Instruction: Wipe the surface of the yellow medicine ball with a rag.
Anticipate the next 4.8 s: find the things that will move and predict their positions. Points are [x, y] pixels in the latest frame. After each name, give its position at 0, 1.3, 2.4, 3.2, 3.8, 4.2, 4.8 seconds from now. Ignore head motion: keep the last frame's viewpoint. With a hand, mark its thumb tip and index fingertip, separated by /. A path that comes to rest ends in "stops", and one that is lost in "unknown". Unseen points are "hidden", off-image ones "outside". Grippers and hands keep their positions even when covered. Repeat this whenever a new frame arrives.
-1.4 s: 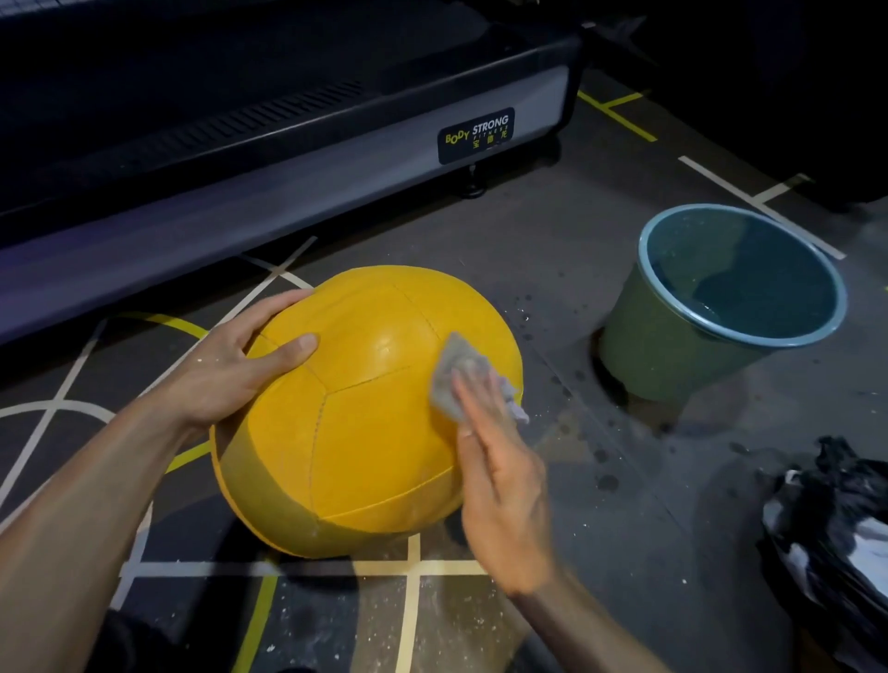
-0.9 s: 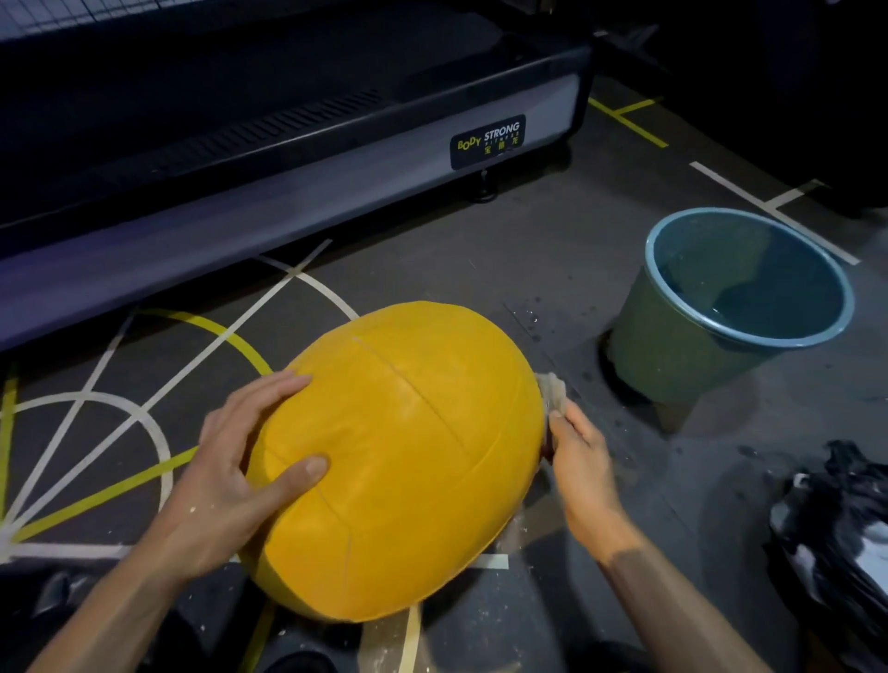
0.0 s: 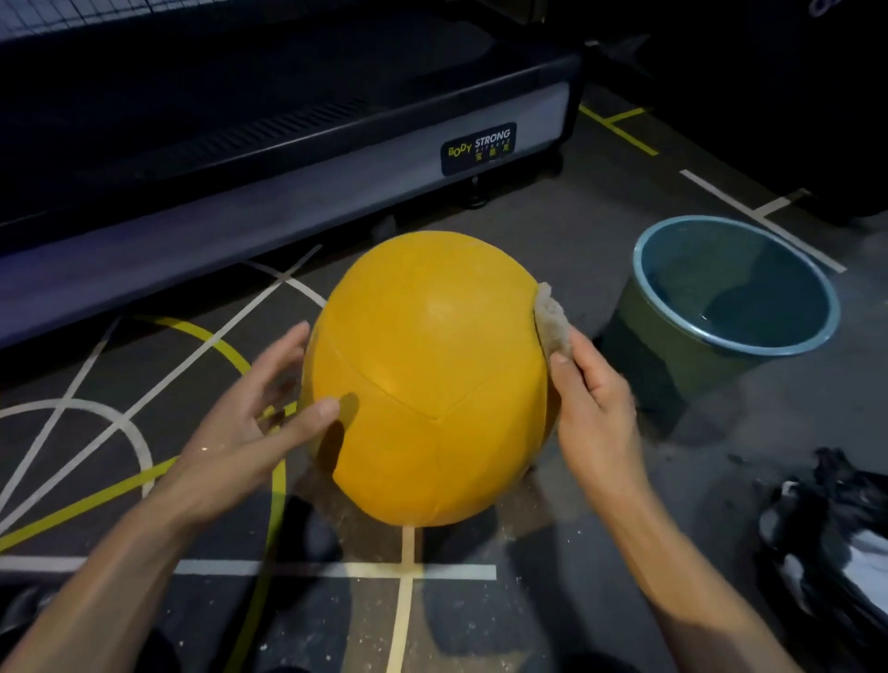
yellow 2KG medicine ball: [430, 377] [400, 405] [385, 439] [377, 482] [350, 475] [356, 454] [358, 395]
gray rag: [552, 325] [510, 320] [491, 406] [371, 438] [385, 451] [474, 344] [420, 372]
left hand: [334, 420]/[314, 319] [371, 470]/[342, 348] [315, 510]/[293, 381] [335, 559]/[313, 402] [288, 534]/[273, 391] [297, 478]/[281, 353] [296, 334]/[288, 273]
right hand: [556, 353]/[553, 311] [526, 357]/[518, 304] [503, 460]/[492, 402] [384, 486]/[343, 440] [404, 506]/[368, 452] [487, 367]/[473, 333] [436, 412]/[414, 363]

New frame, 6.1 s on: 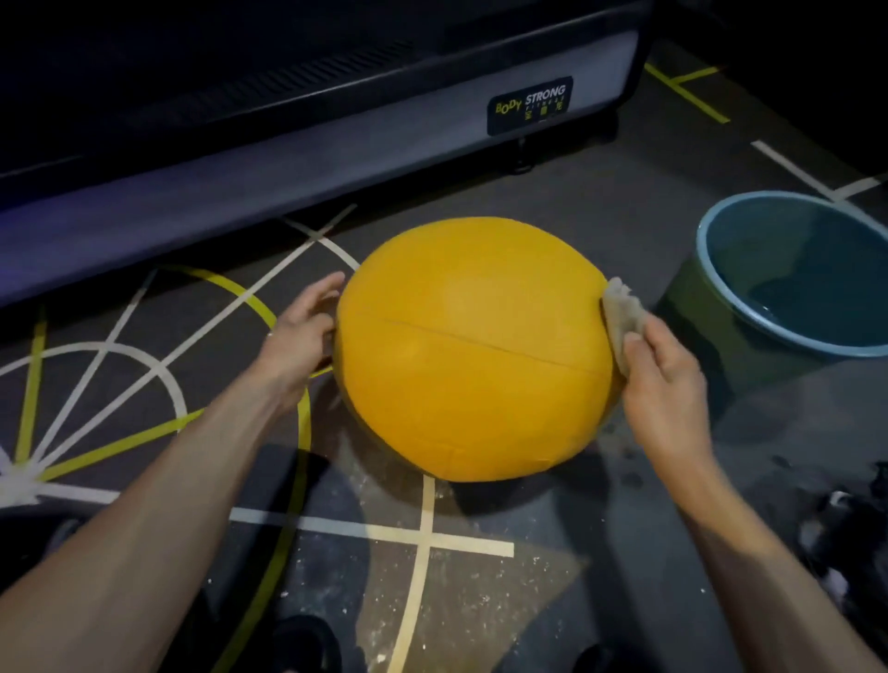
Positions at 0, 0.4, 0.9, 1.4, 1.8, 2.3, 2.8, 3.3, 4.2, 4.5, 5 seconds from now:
yellow 2KG medicine ball: [476, 347] [470, 348] [456, 353] [460, 353] [467, 349] [484, 340] [490, 339] [486, 324] [498, 381] [494, 390] [500, 390]
gray rag: [620, 318] [610, 296] [589, 292] [602, 328] [622, 372] [656, 334] [507, 355] [648, 342] [658, 315] [525, 374] [473, 323]
left hand: [341, 315]/[354, 275] [372, 314]/[377, 267] [369, 336]/[363, 286] [366, 334]/[361, 282] [334, 306]/[351, 324] [360, 291]/[357, 300] [357, 288]/[349, 300] [337, 306]/[367, 322] [371, 339]/[365, 296] [371, 343]/[371, 295] [379, 365]/[369, 310]
right hand: [633, 335]/[610, 305] [626, 305]/[621, 274] [602, 317]/[579, 286] [605, 363]/[593, 321] [616, 381]/[598, 368] [664, 350]/[654, 315] [532, 397]/[497, 352] [636, 360]/[617, 343] [667, 336]/[658, 303] [540, 429]/[514, 376] [494, 359]/[459, 328]

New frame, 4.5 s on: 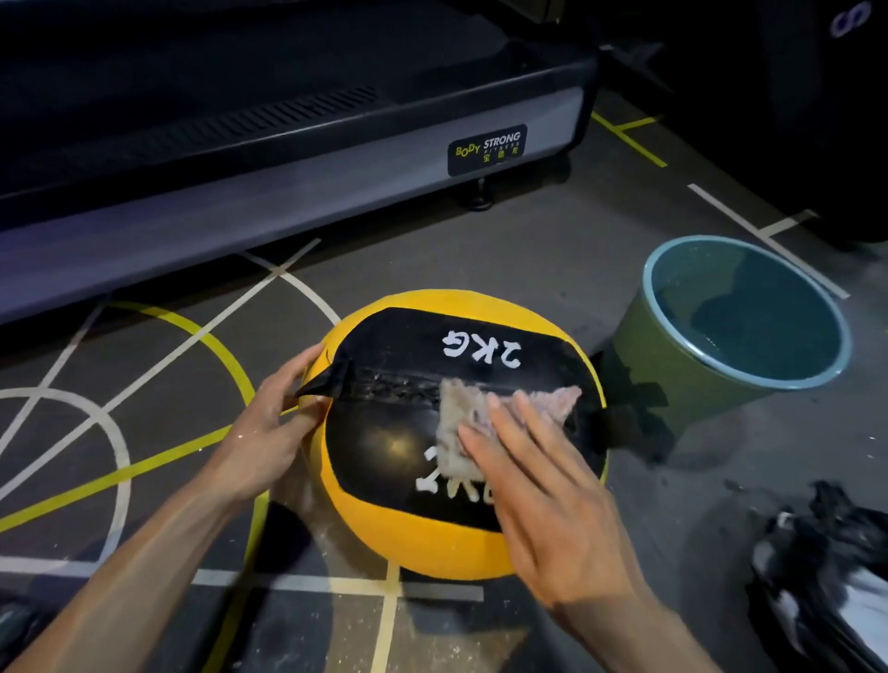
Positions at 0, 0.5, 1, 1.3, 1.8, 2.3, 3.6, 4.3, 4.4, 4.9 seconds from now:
yellow 2KG medicine ball: [458, 433] [463, 433] [470, 437] [470, 439] [478, 431] [488, 401] [499, 362] [483, 392] [483, 397] [471, 403]
gray rag: [486, 420] [434, 372] [362, 368] [357, 399] [467, 349] [547, 361] [454, 316] [505, 332] [453, 393] [498, 302]
left hand: [332, 390]/[332, 340] [340, 412]/[330, 355] [350, 409]/[342, 354] [348, 406]/[341, 352] [414, 352]/[394, 352] [422, 327]/[404, 353] [446, 290]/[421, 309] [389, 367]/[373, 388] [383, 376]/[368, 398] [361, 392]/[347, 414]
right hand: [502, 476]/[475, 422] [455, 408]/[419, 377] [388, 380]/[348, 354] [387, 420]/[345, 395] [487, 403]/[467, 349] [578, 401]/[550, 363] [480, 345]/[453, 316] [534, 377]/[502, 344] [489, 435]/[450, 398] [535, 331]/[500, 301]

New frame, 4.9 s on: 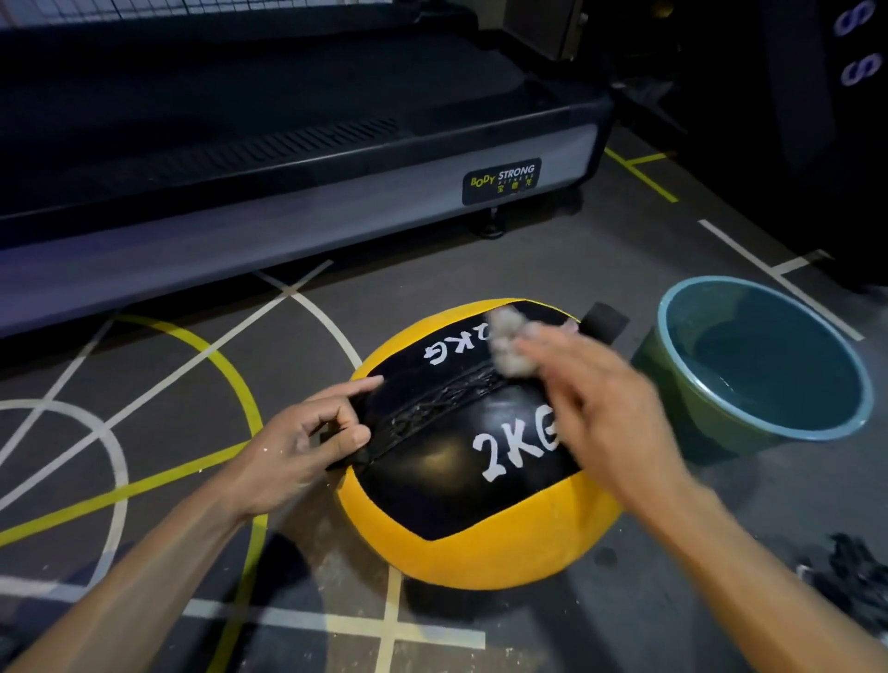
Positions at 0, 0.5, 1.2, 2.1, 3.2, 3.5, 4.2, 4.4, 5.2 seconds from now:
yellow 2KG medicine ball: [481, 443] [483, 450] [505, 446] [520, 473] [310, 331] [296, 313] [314, 308] [315, 301] [319, 303]
gray rag: [513, 341] [577, 371] [460, 402] [487, 359] [418, 208] [374, 230] [407, 275] [414, 257] [380, 329]
left hand: [370, 427]/[355, 448] [378, 430]/[363, 453] [405, 410]/[392, 433] [413, 473]/[395, 483] [129, 237]/[143, 264] [205, 294]/[169, 242] [217, 305]/[188, 270] [213, 311]/[212, 281] [227, 320]/[188, 279]
right hand: [551, 373]/[516, 341] [609, 414]/[585, 376] [488, 452]/[449, 423] [518, 381]/[483, 363] [425, 188]/[425, 212] [381, 235]/[379, 222] [404, 293]/[406, 265] [415, 277]/[413, 250] [381, 353]/[373, 326]

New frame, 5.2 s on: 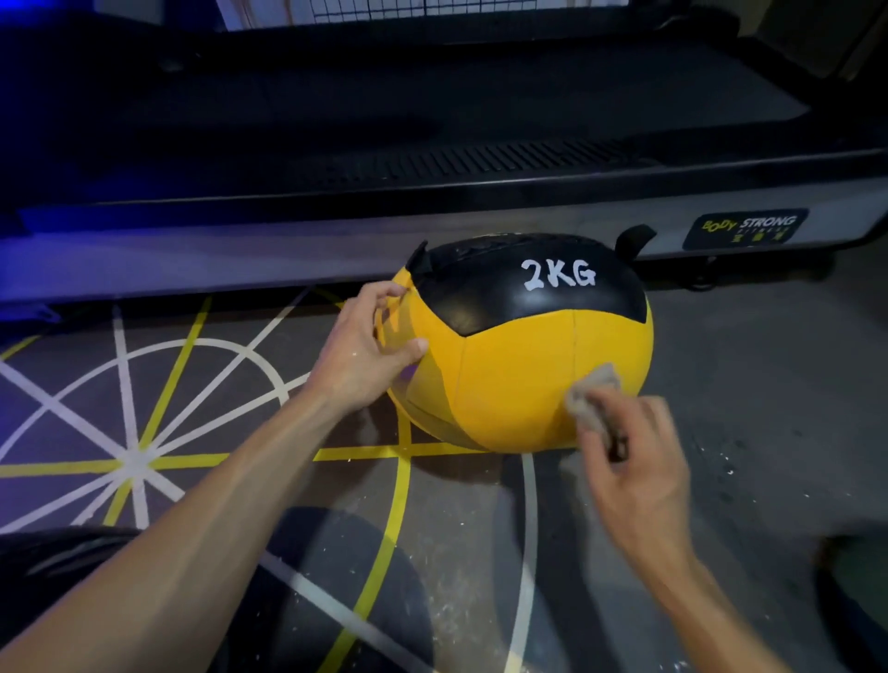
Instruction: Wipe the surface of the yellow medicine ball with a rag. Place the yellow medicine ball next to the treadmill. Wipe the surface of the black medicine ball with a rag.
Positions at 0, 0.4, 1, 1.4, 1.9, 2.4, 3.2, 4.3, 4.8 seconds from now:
gray rag: [592, 401] [597, 357] [604, 370] [588, 440] outside hidden hidden hidden hidden
black 3KG Mountsea medicine ball: [62, 590] [62, 590] [62, 590] [62, 590] [62, 590] [62, 590] outside outside outside
left hand: [432, 344]/[405, 292] [473, 333]/[395, 271] [442, 366]/[379, 305] [433, 436]/[407, 378] outside unknown
right hand: [585, 427]/[586, 396] [583, 366]/[588, 329] [589, 381]/[606, 336] [574, 445]/[588, 394] outside unknown

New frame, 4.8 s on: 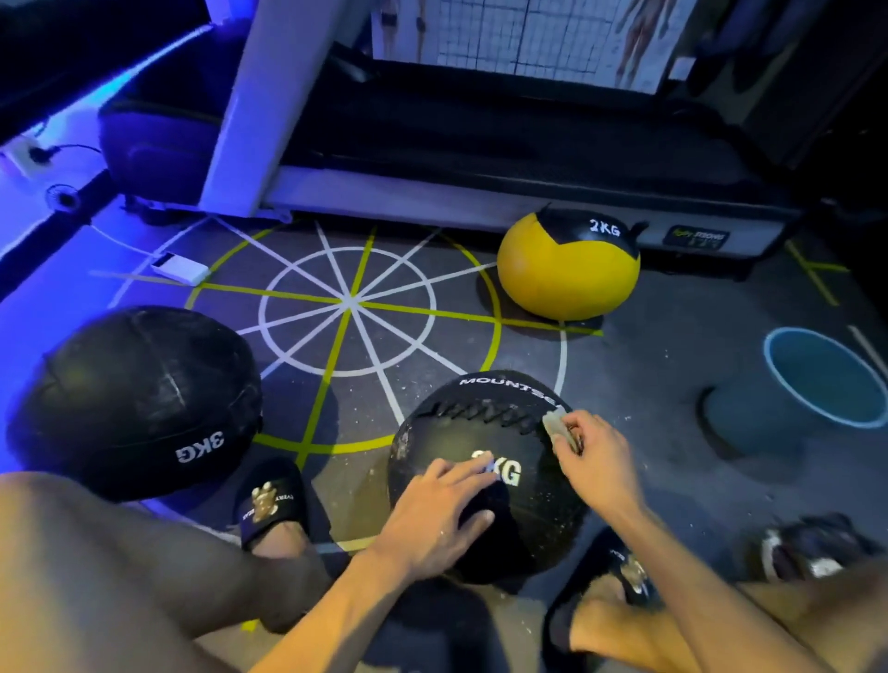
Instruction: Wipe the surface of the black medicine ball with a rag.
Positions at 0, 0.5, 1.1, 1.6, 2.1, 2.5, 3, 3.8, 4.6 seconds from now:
gray rag: [559, 429] [592, 442] [629, 486] [585, 471] [606, 474] [607, 493] [607, 492] [577, 472] [605, 474]
black 3KG Mountsea medicine ball: [488, 475] [499, 479] [499, 490] [493, 492] [494, 494] [494, 493] [495, 492] [499, 494] [534, 505]
left hand: [491, 512]/[498, 474] [475, 420]/[474, 391] [466, 445]/[465, 412] [462, 455]/[460, 418] [464, 457]/[463, 421] [467, 454]/[464, 421] [473, 455]/[469, 421] [483, 463]/[479, 430] [527, 473]/[520, 435]
right hand: [561, 435]/[564, 432] [596, 455]/[590, 451] [644, 490]/[645, 488] [580, 484]/[577, 489] [619, 476]/[619, 482] [618, 494]/[622, 507] [613, 493]/[612, 507] [565, 478]/[570, 482] [599, 493]/[602, 492]

